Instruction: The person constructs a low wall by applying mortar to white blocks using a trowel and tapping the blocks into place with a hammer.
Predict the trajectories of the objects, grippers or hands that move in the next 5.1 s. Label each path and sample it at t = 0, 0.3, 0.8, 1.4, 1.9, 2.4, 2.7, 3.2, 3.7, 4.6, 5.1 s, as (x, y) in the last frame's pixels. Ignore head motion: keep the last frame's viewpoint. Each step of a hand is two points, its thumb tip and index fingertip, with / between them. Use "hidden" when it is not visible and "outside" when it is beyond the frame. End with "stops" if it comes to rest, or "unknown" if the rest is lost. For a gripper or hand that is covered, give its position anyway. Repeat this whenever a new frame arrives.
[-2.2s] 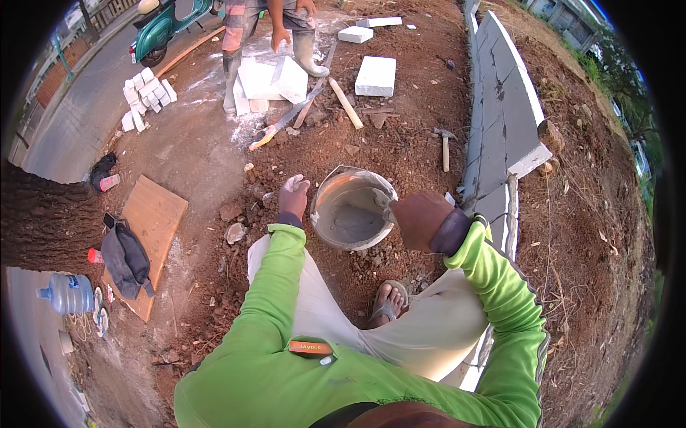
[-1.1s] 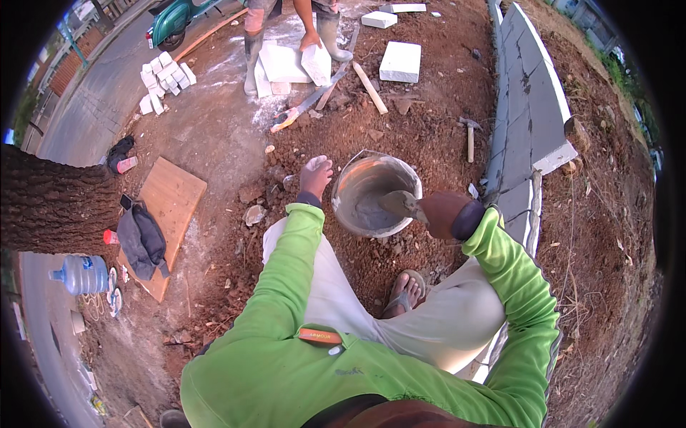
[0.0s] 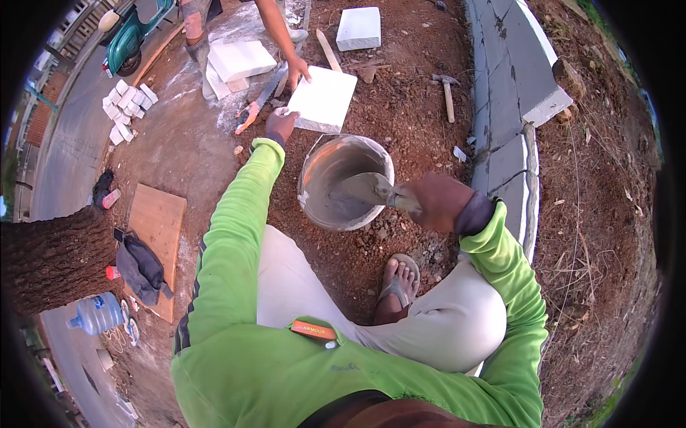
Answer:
metal mortar trowel: (377, 190) (372, 192) (396, 192) (386, 189) (468, 215) (526, 203) (480, 199) (480, 254) (491, 257) (353, 194) (353, 176)
short white block: (322, 101) (317, 103) (314, 102) (361, 92) (401, 65) (484, 208) (454, 208) (446, 218) (429, 226) (406, 237) (405, 232)
left hand: (296, 114)/(288, 110) (288, 116)/(274, 117) (289, 106)/(283, 110) (344, 83)/(341, 85) (361, 85)/(369, 61) (441, 240)/(431, 204) (419, 245)/(408, 209) (411, 247)/(400, 208) (403, 257)/(396, 210) (418, 255)/(406, 212) (413, 252)/(401, 213)
right hand: (415, 212)/(407, 201) (406, 222)/(393, 201) (414, 226)/(404, 207) (400, 221)/(390, 207) (480, 265)/(466, 243) (505, 250)/(513, 234) (469, 237)/(484, 224) (474, 280)/(488, 267) (511, 279)/(500, 288) (359, 197)/(367, 183) (365, 161)/(384, 161)

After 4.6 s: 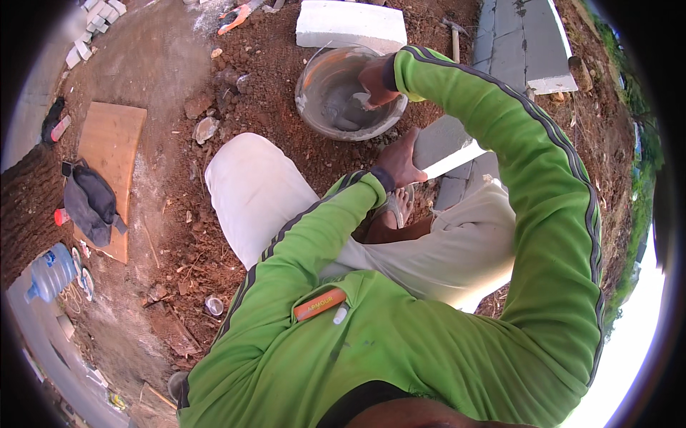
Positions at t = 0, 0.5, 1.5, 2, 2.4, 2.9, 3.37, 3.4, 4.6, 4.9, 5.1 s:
metal mortar trowel: (363, 101) (377, 79) (492, 145) (490, 149) (483, 150) (516, 127) (335, 100) (334, 100) (476, 75) (455, 77) (467, 83)
short white block: (446, 146) (445, 141) (432, 132) (434, 132) (436, 133) (442, 133) (440, 158) (438, 158) (445, 135) stops
left hand: (422, 174)/(413, 130) (420, 170)/(409, 129) (413, 160)/(403, 120) (415, 160)/(405, 122) (420, 160)/(408, 121) (420, 164)/(409, 120) (439, 177)/(434, 135) (438, 176)/(432, 134) (425, 168)/(416, 125) stops
right hand: (371, 105)/(380, 93) (399, 67)/(411, 74) (486, 177)/(499, 174) (484, 189)/(496, 183) (477, 189)/(490, 175) (506, 162)/(516, 144) (352, 94)/(352, 91) (353, 99)/(353, 95) (510, 85)/(501, 108) (495, 87)/(500, 118) (505, 102)/(498, 134)

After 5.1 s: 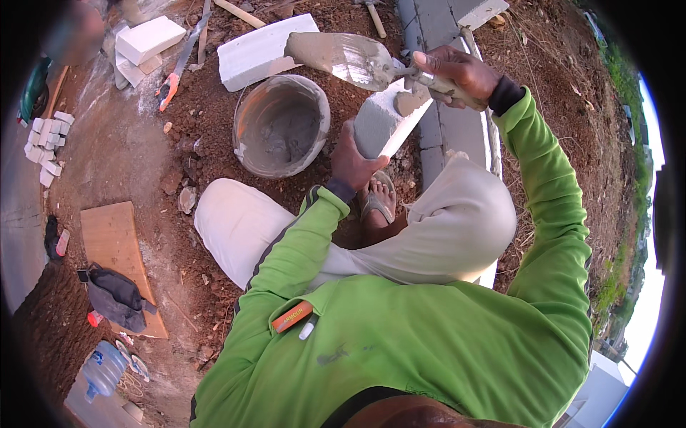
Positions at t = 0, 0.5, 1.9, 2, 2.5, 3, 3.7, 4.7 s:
metal mortar trowel: (370, 64) (429, 116) (276, 133) (275, 140) (289, 157) stops
short white block: (390, 120) (385, 119) (397, 86) (391, 97) (411, 110) (506, 27) (588, 117) (496, 51)
left hand: (386, 159)/(360, 121) (381, 157)/(355, 123) (392, 155)/(365, 116) (385, 157)/(360, 121) (399, 135)/(380, 96) outside (232, 57)/(224, 40) (200, 148)/(192, 147)
right hand: (419, 61)/(431, 95) (442, 152)/(451, 131) (320, 144)/(318, 139) (306, 157)/(304, 154) (475, 111)/(479, 100) (560, 99)/(550, 51) (606, 116)/(609, 129) (496, 19)/(508, 31)

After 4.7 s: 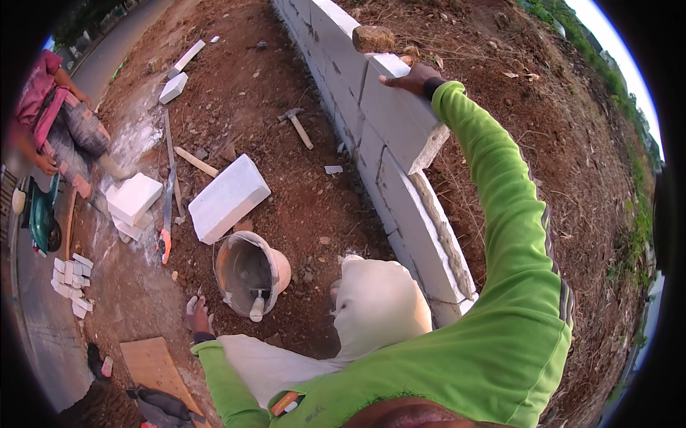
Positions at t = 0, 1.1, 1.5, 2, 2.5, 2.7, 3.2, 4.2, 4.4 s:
short white block: (402, 112) (402, 121) (399, 118) (400, 115) (397, 117) (395, 121) (397, 126) (400, 118) (398, 114)
left hand: (200, 297)/(196, 296) (203, 296)/(200, 292) (206, 293)/(204, 289) stops
right hand: (382, 82)/(406, 80) (379, 82)/(407, 72) (375, 85)/(400, 85) (376, 81)/(402, 85) (393, 79)/(401, 71) (396, 79)/(402, 71) (394, 79)/(398, 70) (397, 81)/(404, 71) (392, 81)/(396, 70)

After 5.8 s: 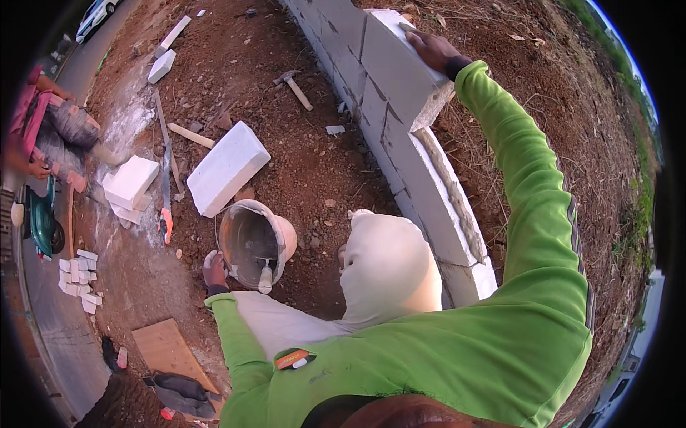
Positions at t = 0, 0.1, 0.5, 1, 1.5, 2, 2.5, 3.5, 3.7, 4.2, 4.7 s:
claw hammer with wooden handle: (295, 89) (295, 89) (295, 89) (296, 75) (307, 68) (407, 30) (432, 30) (460, 31) (456, 35) (458, 33) (458, 18)
left hand: (220, 250)/(217, 248) (221, 250)/(218, 248) (213, 268)/(208, 265) (197, 329)/(192, 326) (195, 310)/(191, 308) (195, 182)/(189, 173) (426, 56)/(401, 55) (429, 62)/(390, 60) (430, 64)/(393, 60) (430, 60)/(400, 64) (430, 59)/(404, 66)
right hand: (411, 35)/(410, 29) (414, 36)/(413, 28) (289, 87)/(296, 82) (295, 104)/(300, 102) (285, 88)/(291, 91) (311, 85)/(314, 82) (540, 52)/(532, 48) (470, 61)/(468, 48) (465, 65)/(464, 53) (463, 62)/(460, 51) (456, 48)/(455, 39)

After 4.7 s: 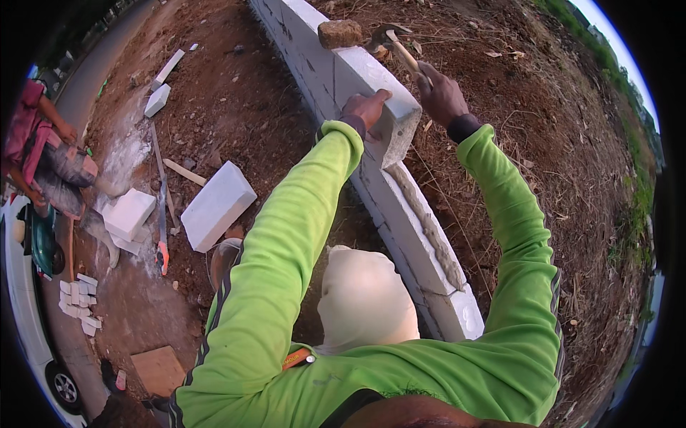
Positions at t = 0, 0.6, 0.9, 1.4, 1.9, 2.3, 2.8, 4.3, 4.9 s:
claw hammer with wooden handle: (401, 51) (479, 178) (435, 155) (441, 164) (433, 159) (467, 103) (441, 104) (435, 88) (429, 102)
left hand: (391, 92)/(370, 101) (393, 91)/(371, 102) (393, 91)/(370, 100) (389, 92)/(365, 98) (389, 93)/(359, 95) (390, 94)/(359, 96) (389, 93)/(355, 94) (369, 76)/(360, 92) (375, 79)/(365, 91)
right hand: (416, 78)/(415, 68) (482, 197)/(485, 195) (447, 177)/(453, 177) (447, 182)/(452, 179) (446, 178)/(453, 178) (469, 133)/(470, 137) (455, 132)/(462, 134) (455, 111)/(458, 112) (446, 125)/(451, 126)

